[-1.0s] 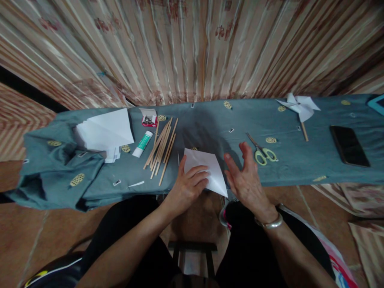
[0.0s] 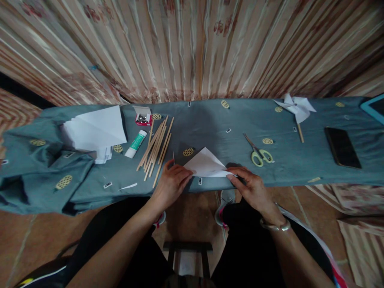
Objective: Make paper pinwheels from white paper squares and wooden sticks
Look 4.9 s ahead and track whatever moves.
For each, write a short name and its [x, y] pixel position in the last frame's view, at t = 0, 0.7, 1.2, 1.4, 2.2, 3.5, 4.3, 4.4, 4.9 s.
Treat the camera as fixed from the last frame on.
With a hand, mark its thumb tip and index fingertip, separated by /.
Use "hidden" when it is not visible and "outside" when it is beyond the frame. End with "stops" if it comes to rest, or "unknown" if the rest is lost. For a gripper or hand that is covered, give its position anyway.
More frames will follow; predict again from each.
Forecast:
left hand: [190, 176]/[193, 176] [208, 185]/[222, 175] [209, 183]/[211, 165] [209, 182]/[211, 165] [212, 183]/[210, 163] [215, 190]/[210, 163] [195, 194]/[201, 167] [189, 195]/[195, 169] [181, 194]/[188, 173]
right hand: [228, 176]/[224, 174] [226, 168]/[227, 174] [226, 169]/[228, 177] [226, 170]/[229, 177] [226, 169]/[229, 177] [217, 190]/[210, 177] [226, 194]/[221, 179] [226, 194]/[221, 179] [213, 190]/[210, 177]

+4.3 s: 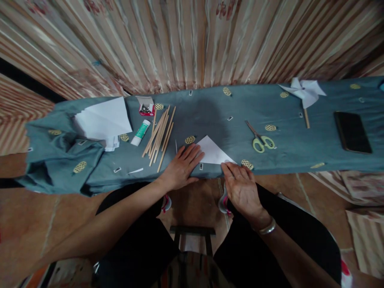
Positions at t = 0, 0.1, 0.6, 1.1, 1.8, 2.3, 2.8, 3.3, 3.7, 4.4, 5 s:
white paper square: [208, 153] [208, 152] [208, 152] [207, 152] [207, 152] [212, 154] [215, 142] [208, 133] [204, 123] [183, 105] [190, 110]
green-handled scissors: [259, 138] [259, 138] [259, 138] [259, 138] [259, 138] [259, 138] [259, 138] [258, 139] [255, 137] [222, 149] [214, 155]
left hand: [197, 179]/[203, 154] [191, 180]/[197, 155] [184, 179]/[190, 159] [179, 183]/[186, 163] [181, 183]/[180, 161] [186, 155]/[180, 135] [201, 149]/[199, 150] [193, 136]/[189, 142] [192, 128]/[188, 128] [169, 115]/[169, 116] [173, 119]/[173, 121]
right hand: [226, 178]/[221, 165] [226, 178]/[221, 164] [214, 174]/[210, 163] [227, 177]/[222, 163] [224, 161]/[226, 155] [239, 148]/[234, 145] [240, 138]/[239, 137] [264, 146]/[264, 142] [258, 142]/[258, 139] [218, 154]/[210, 146] [209, 163]/[204, 155]

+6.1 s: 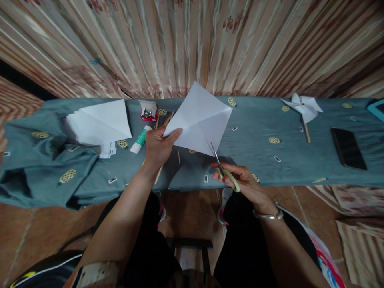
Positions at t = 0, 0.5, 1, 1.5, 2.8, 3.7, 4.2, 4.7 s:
white paper square: [200, 119] [200, 120] [199, 119] [200, 120] [203, 124] [206, 128] [209, 131] [210, 134]
left hand: [182, 130]/[181, 132] [182, 131]/[181, 134] [181, 131]/[180, 134] [182, 130]/[181, 131] [185, 133]/[182, 138] [189, 136]/[187, 139] [190, 138]/[188, 141] [192, 141]/[189, 146]
right hand: [220, 179]/[210, 168] [220, 179]/[210, 169] [217, 179]/[210, 168] [215, 180]/[210, 170] [216, 179]/[211, 172] [217, 177]/[211, 172] [216, 176]/[214, 175] [218, 176]/[217, 178]

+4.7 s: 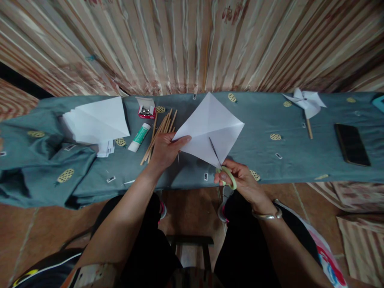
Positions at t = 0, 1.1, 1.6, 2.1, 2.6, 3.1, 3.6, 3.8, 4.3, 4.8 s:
white paper square: [209, 131] [211, 133] [210, 132] [196, 123] [215, 156] [224, 141] [211, 131] [208, 131] [189, 114] [182, 110]
green-handled scissors: [221, 166] [221, 167] [221, 166] [228, 169] [256, 149] [258, 144] [241, 142] [236, 147] [217, 162] [209, 177]
left hand: [191, 138]/[187, 143] [191, 139]/[188, 145] [191, 139]/[188, 143] [182, 131]/[180, 133] [198, 155]/[192, 159] [194, 136]/[201, 137] [222, 157]/[217, 150] [210, 154]/[209, 145] [196, 132]/[188, 125] [193, 128]/[183, 119]
right hand: [217, 174]/[216, 176] [214, 175]/[216, 177] [215, 174]/[218, 176] [226, 178]/[217, 167] [238, 160]/[245, 144] [241, 150]/[247, 142] [224, 147]/[230, 143] [220, 150]/[226, 146] [209, 166]/[206, 162] [199, 187]/[198, 177]

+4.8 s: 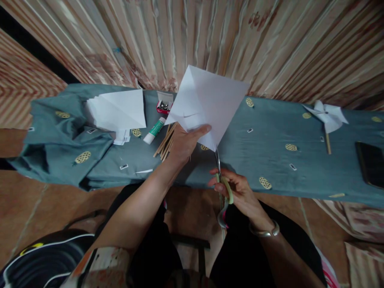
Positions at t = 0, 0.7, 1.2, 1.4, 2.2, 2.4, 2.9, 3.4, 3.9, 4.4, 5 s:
white paper square: [205, 106] [212, 113] [214, 114] [214, 114] [212, 113] [212, 114] [216, 117] [217, 120] [219, 123] [222, 125] [222, 127]
green-handled scissors: [221, 177] [224, 174] [225, 173] [224, 173] [223, 172] [224, 172] [225, 173] [225, 171] [227, 170] stops
left hand: [213, 126]/[203, 116] [218, 132]/[209, 128] [219, 134]/[211, 133] [219, 133]/[211, 133] [219, 133]/[212, 131] [218, 133]/[210, 128] [217, 138]/[210, 133] [217, 140]/[211, 136] [219, 142]/[213, 137] [221, 144]/[215, 140] [222, 146]/[216, 140]
right hand: [212, 185]/[209, 175] [215, 181]/[212, 173] [216, 180]/[212, 173] [216, 180]/[212, 172] [215, 181]/[212, 173] [214, 181]/[212, 174] [216, 181]/[213, 175] [215, 179]/[212, 173] [216, 179]/[214, 173] [217, 177]/[215, 173] [217, 178]/[218, 178]

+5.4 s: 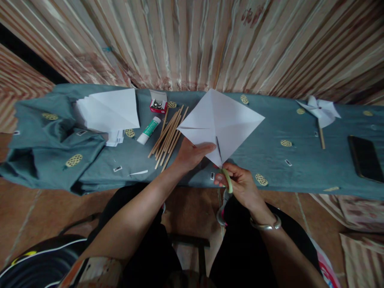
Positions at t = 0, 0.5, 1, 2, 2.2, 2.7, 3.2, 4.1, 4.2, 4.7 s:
white paper square: [217, 126] [218, 128] [219, 129] [219, 130] [219, 131] [204, 120] [227, 153] [221, 131] [219, 130] [200, 107]
green-handled scissors: [223, 166] [223, 166] [224, 166] [224, 166] [224, 166] [241, 162] [269, 146] [256, 145] [251, 147] [228, 169]
left hand: [217, 146]/[211, 139] [218, 147]/[212, 142] [218, 147]/[213, 141] [219, 149]/[214, 144] [218, 148]/[214, 144] [205, 138]/[198, 125] [214, 169]/[214, 159] [227, 151]/[219, 148] [221, 147]/[215, 145] [202, 128]/[198, 121]
right hand: [212, 177]/[217, 178] [213, 176]/[221, 180] [214, 175]/[220, 180] [214, 174]/[219, 181] [214, 174]/[217, 181] [232, 168]/[230, 163] [255, 151]/[253, 143] [236, 147]/[241, 144] [234, 149]/[238, 145] [224, 175]/[214, 172]

